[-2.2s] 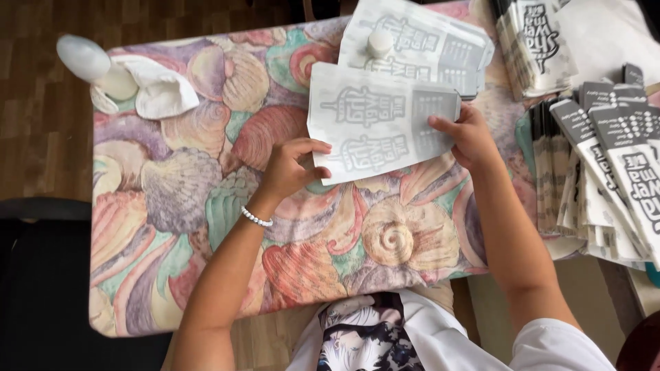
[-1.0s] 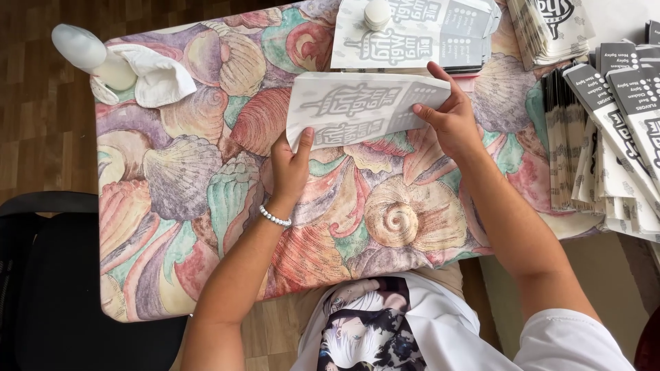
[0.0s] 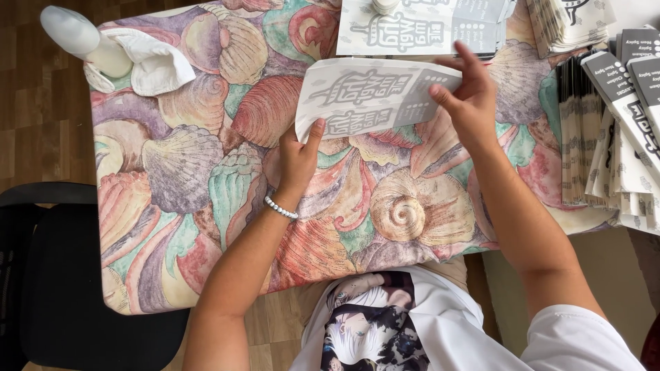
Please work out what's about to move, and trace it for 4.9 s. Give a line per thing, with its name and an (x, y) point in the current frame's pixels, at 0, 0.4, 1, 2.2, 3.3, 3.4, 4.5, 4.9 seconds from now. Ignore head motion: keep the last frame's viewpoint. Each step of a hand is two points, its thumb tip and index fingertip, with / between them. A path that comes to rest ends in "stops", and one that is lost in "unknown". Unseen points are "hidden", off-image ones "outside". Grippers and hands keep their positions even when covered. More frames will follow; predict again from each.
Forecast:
printed shawarma paper wrapper: (373, 97) (361, 102) (379, 198) (376, 197) (374, 194) (379, 197) (384, 197) (385, 197)
left hand: (321, 123)/(321, 109) (322, 125)/(323, 111) (315, 155)/(314, 143) (318, 144)/(324, 148) (295, 147)/(305, 140) (323, 162)/(336, 144) (326, 167)/(357, 149) (329, 165)/(364, 147)
right hand: (433, 88)/(457, 44) (382, 60)/(382, 60) (364, 147)/(358, 143) (373, 147)/(357, 146) (366, 144)/(337, 147) (365, 150)/(335, 149) (428, 153)/(391, 147) (425, 152)/(389, 148)

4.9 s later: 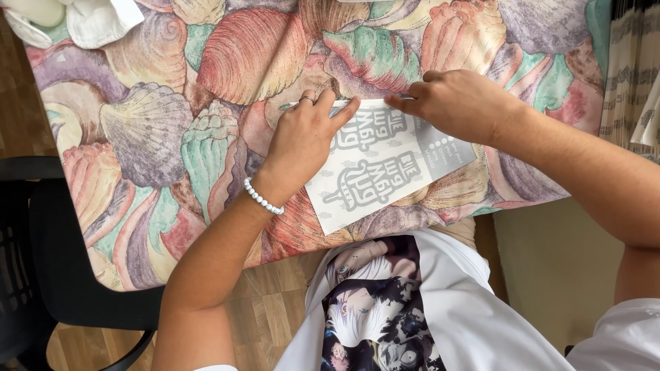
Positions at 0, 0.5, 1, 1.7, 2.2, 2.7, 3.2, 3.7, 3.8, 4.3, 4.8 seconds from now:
printed shawarma paper wrapper: (384, 158) (381, 154) (377, 157) (374, 158) (372, 155) (374, 158) (411, 110) (371, 80) (393, 104) (370, 116) (377, 111)
left hand: (316, 123)/(357, 98) (320, 128)/(353, 100) (318, 127)/(331, 105) (313, 127)/(331, 106) (318, 124)/(335, 106) (380, 136)/(378, 96) (366, 109)/(361, 99) (351, 141)/(373, 102) (217, 143)/(316, 90) (286, 105)/(296, 70) (291, 103)/(291, 89)
right hand: (433, 99)/(389, 97) (475, 79)/(458, 77) (456, 113)/(453, 105) (438, 115)/(439, 108) (367, 120)/(364, 114) (455, 112)/(456, 113) (462, 115)/(525, 57) (464, 62)/(465, 58) (466, 33)/(465, 42) (382, 51)/(382, 55) (368, 52)/(371, 50)

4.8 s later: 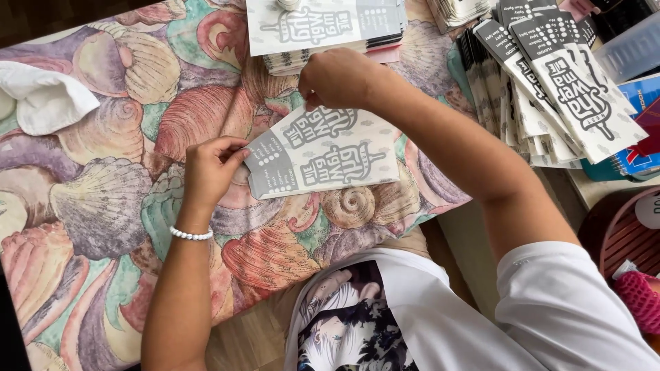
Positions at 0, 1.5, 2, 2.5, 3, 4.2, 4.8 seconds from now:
printed shawarma paper wrapper: (322, 149) (319, 151) (301, 145) (300, 146) (306, 143) (314, 159) (315, 160)
left hand: (248, 154)/(246, 143) (262, 191)/(268, 184) (259, 192)/(265, 186) (262, 191)/(265, 187) (258, 155)/(239, 132) (266, 191)/(269, 190) (266, 195)/(271, 193)
right hand: (305, 106)/(307, 105) (303, 166)/(300, 164) (280, 130)/(263, 108) (280, 147)/(266, 116) (281, 147)/(276, 127) (298, 186)/(301, 184) (306, 182)/(302, 183)

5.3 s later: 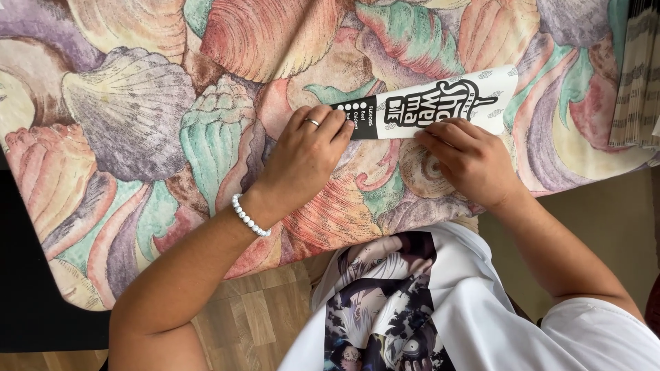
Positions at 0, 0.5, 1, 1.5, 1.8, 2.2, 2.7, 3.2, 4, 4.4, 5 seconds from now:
left hand: (340, 136)/(350, 126) (342, 141)/(356, 138) (348, 145)/(361, 141) (340, 135)/(359, 136) (332, 138)/(365, 127) (333, 138)/(363, 124) (321, 141)/(364, 130) (329, 139)/(364, 130) (329, 144)/(391, 135) (335, 140)/(361, 129) (337, 140)/(362, 126)
right hand: (431, 140)/(422, 139) (461, 139)/(455, 137) (405, 142)/(400, 142) (460, 140)/(453, 135) (456, 142)/(450, 131) (470, 137)/(464, 131) (467, 137)/(454, 131) (373, 108)/(368, 101) (437, 145)/(436, 137) (471, 143)/(467, 132) (476, 143)/(469, 133)

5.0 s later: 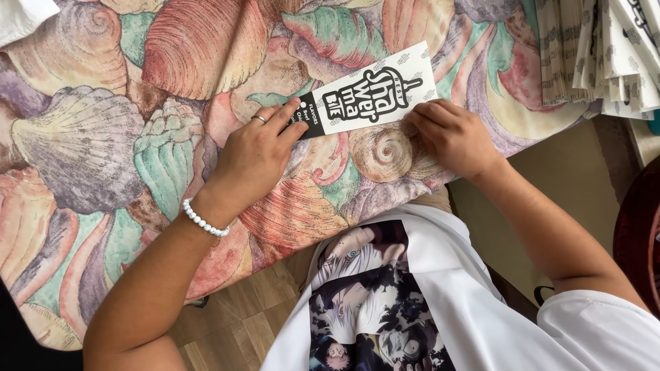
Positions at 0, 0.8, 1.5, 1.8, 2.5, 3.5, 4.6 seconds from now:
printed shawarma paper wrapper: (356, 100) (355, 100) (358, 102) (371, 94) (364, 102) (371, 92) hidden
left hand: (285, 141)/(306, 124) (290, 140)/(307, 120) (276, 144)/(298, 134) (285, 139)/(296, 124) (308, 122)/(292, 114) (292, 102)/(302, 97) outside
right hand: (417, 123)/(409, 115) (423, 52)/(406, 50) (429, 123)/(425, 123) (314, 134)/(306, 110) (397, 65)/(394, 66) (482, 83)/(513, 19) outside

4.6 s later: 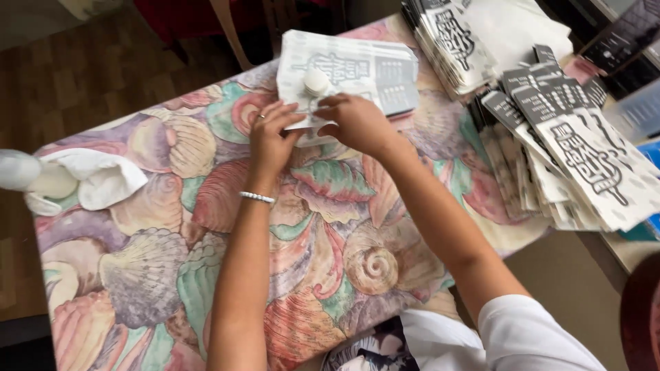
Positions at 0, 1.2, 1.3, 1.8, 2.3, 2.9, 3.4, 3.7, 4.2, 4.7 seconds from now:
printed shawarma paper wrapper: (349, 82) (350, 81) (348, 80) (352, 82) (346, 76) (349, 66) (338, 86) (331, 156) (318, 174) (310, 168)
left hand: (307, 129)/(305, 117) (301, 115)/(299, 112) (301, 117)/(298, 114) (299, 111)/(294, 105) (297, 116)/(293, 87) (300, 53)/(287, 48) (298, 135)/(290, 126) (286, 185)/(282, 199) (270, 188)/(263, 186) (268, 187)/(267, 185)
right hand: (321, 132)/(315, 117) (315, 111)/(307, 103) (323, 104)/(310, 93) (311, 109)/(312, 69) (311, 91)/(310, 66) (305, 108)/(316, 91) (452, 72)/(404, 68) (388, 108)/(376, 100) (368, 152)/(371, 105) (358, 156)/(361, 122)

